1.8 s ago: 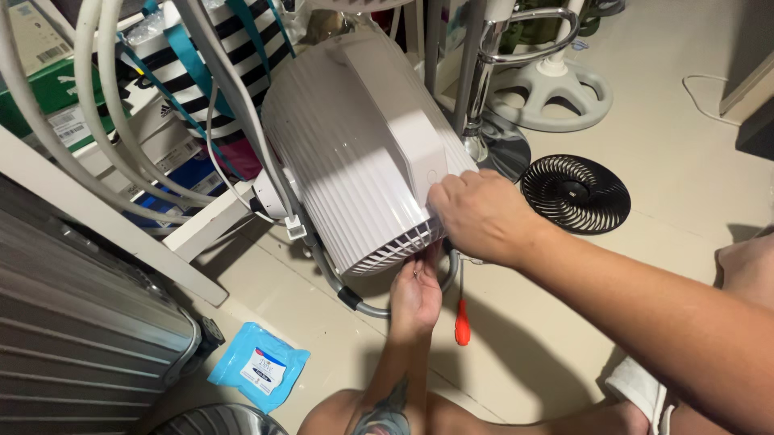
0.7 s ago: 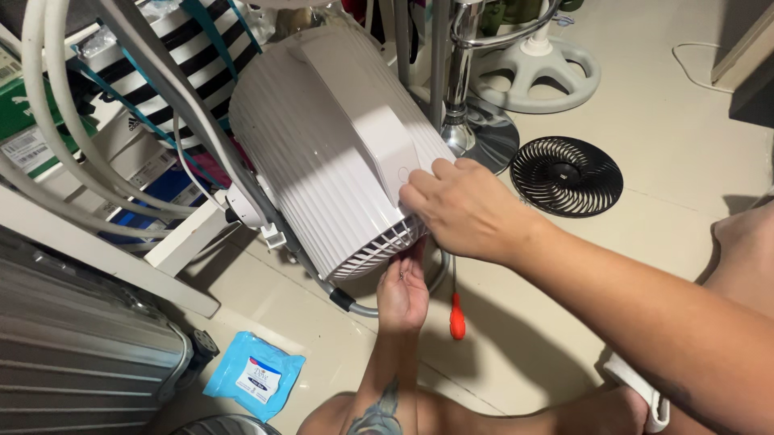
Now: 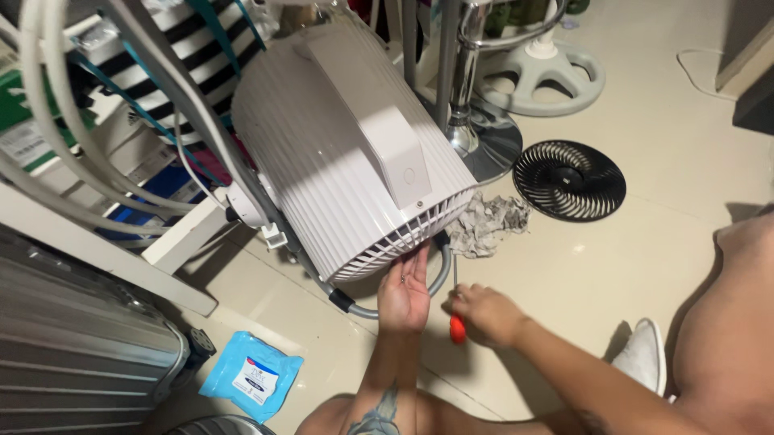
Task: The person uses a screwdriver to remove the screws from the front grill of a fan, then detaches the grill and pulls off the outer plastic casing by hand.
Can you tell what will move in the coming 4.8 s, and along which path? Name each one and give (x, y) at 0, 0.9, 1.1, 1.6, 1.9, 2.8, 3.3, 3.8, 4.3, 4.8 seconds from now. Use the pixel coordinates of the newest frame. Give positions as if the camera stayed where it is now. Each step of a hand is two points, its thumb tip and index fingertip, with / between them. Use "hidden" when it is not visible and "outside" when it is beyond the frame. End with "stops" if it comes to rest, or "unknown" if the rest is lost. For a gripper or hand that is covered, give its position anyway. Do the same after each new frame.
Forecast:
orange-handled screwdriver: (457, 314) (653, 139) (548, 72) (485, 86) (472, 78) (445, 93) (427, 101) (433, 100) (439, 121) (430, 126)
right hand: (463, 320)/(449, 308) (642, 142)/(662, 104) (524, 87)/(542, 35) (465, 106)/(474, 62) (442, 108)/(470, 22) (462, 67)/(444, 29) (419, 50)/(455, 21) (455, 50)/(517, 5) (466, 84)/(485, 37) (446, 95)/(528, 29)

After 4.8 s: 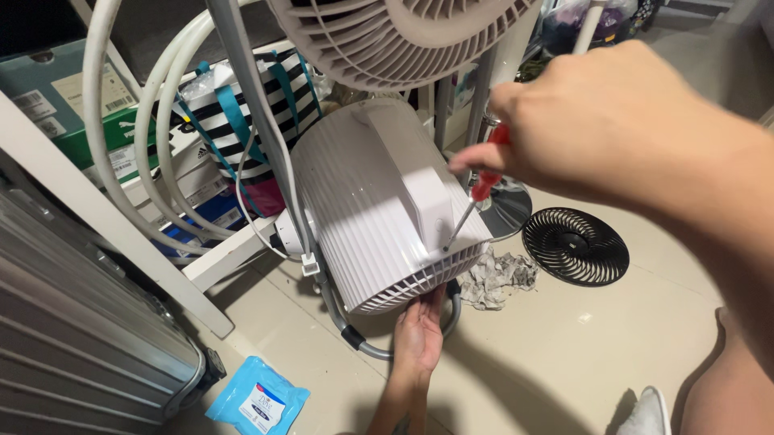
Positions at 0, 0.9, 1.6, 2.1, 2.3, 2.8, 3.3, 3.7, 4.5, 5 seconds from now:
orange-handled screwdriver: (484, 186) (494, 175) (503, 189) (488, 192) (474, 199) (521, 202) (641, 297) (591, 345) (592, 352) (597, 367)
white barrel fan: (385, 208) (384, 209) (381, 210) (384, 207) (381, 208) (383, 208) (383, 198) (384, 202) (393, 203) (403, 208)
left hand: (415, 295)/(427, 283) (415, 296)/(428, 283) (413, 296)/(427, 283) (415, 294)/(429, 283) (413, 294)/(426, 281) (414, 293)/(428, 281) (410, 307)/(421, 305) (416, 314)/(415, 308) (418, 312)/(408, 299) (422, 320)/(421, 316)
right hand: (485, 166)/(546, 128) (495, 138)/(511, 112) (501, 153)/(527, 125) (491, 199)/(489, 160) (479, 202)/(498, 173) (516, 196)/(552, 177) (692, 305)/(666, 312) (619, 352)/(602, 364) (621, 359)/(603, 369) (627, 375)/(611, 385)

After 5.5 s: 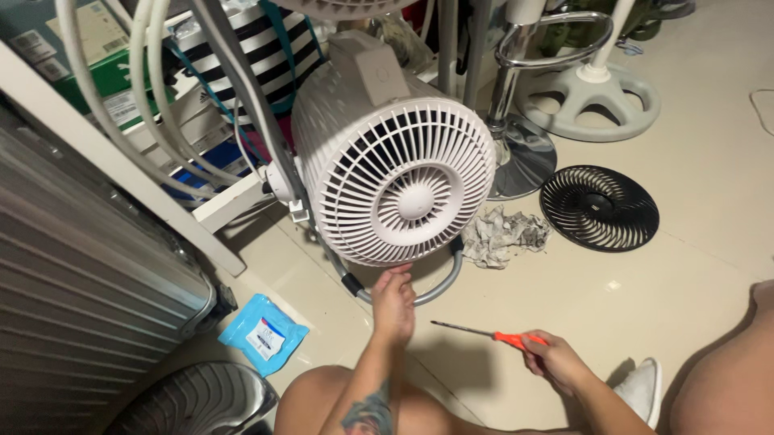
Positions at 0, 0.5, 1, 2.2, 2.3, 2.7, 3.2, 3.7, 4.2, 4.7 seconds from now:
orange-handled screwdriver: (501, 337) (475, 308) (455, 286) stops
left hand: (407, 275)/(408, 267) (394, 261)/(412, 250) (402, 266)/(426, 252) (424, 271)/(427, 268) (417, 266)/(420, 267) (414, 264)/(417, 267) (420, 263)/(421, 260) (418, 261)/(419, 258) (415, 259)/(415, 261) (399, 260)/(403, 273)
right hand: (525, 336)/(523, 346) (497, 317)/(501, 298) (415, 287)/(414, 279) (432, 270)/(431, 266) (431, 268)/(430, 265) (426, 265)/(425, 265) (424, 265)/(422, 264) (428, 262)/(424, 262) stops

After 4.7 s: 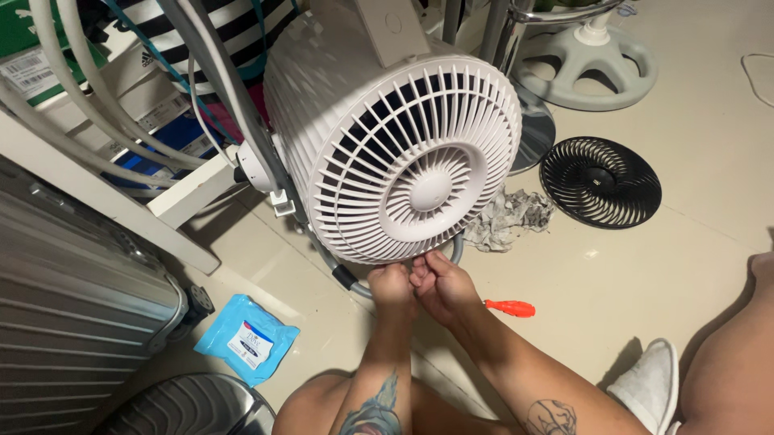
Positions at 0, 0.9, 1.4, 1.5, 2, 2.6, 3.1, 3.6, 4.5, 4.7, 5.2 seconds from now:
left hand: (397, 253)/(402, 268) (390, 257)/(394, 256) (392, 258)/(395, 268) (392, 257)/(396, 265) (393, 258)/(395, 265) (395, 260)/(397, 267) (396, 260)/(398, 270) (417, 257)/(419, 257) stops
right hand: (430, 250)/(423, 250) (426, 249)/(417, 254) (421, 251)/(429, 270) (425, 251)/(428, 266) (428, 252)/(424, 253) (429, 251)/(424, 261) (425, 255)/(427, 264) (427, 258)/(430, 266) (435, 250)/(428, 258) (428, 253)/(429, 263) (432, 250)/(426, 257)

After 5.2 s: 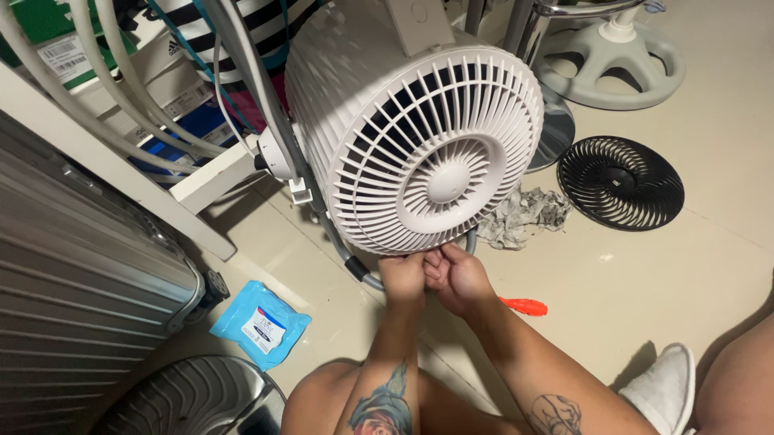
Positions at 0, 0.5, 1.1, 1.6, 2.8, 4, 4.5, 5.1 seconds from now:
right hand: (444, 242)/(438, 248) (441, 249)/(448, 260) (440, 243)/(444, 256) (440, 246)/(437, 249) stops

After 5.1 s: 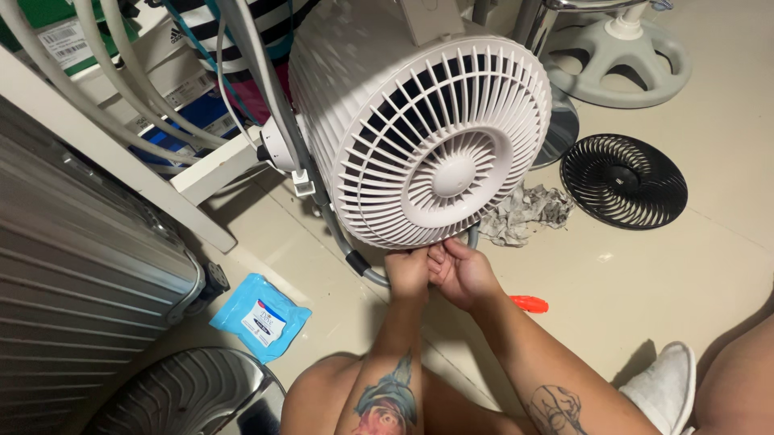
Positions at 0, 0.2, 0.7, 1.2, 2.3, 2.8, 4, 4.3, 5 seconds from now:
left hand: (428, 239)/(432, 244) (427, 238)/(428, 240) (424, 237)/(427, 242) (417, 237)/(419, 234) (405, 236)/(406, 250) (403, 237)/(401, 253) (419, 246)/(452, 242) (436, 246)/(471, 246) (434, 242)/(449, 246)
right hand: (449, 239)/(441, 243) (443, 236)/(443, 250) (447, 235)/(438, 231) (450, 235)/(436, 244) (447, 237)/(441, 235) (451, 236)/(440, 232) (450, 278)/(449, 267) (453, 279)/(456, 274) (553, 188)/(571, 162)

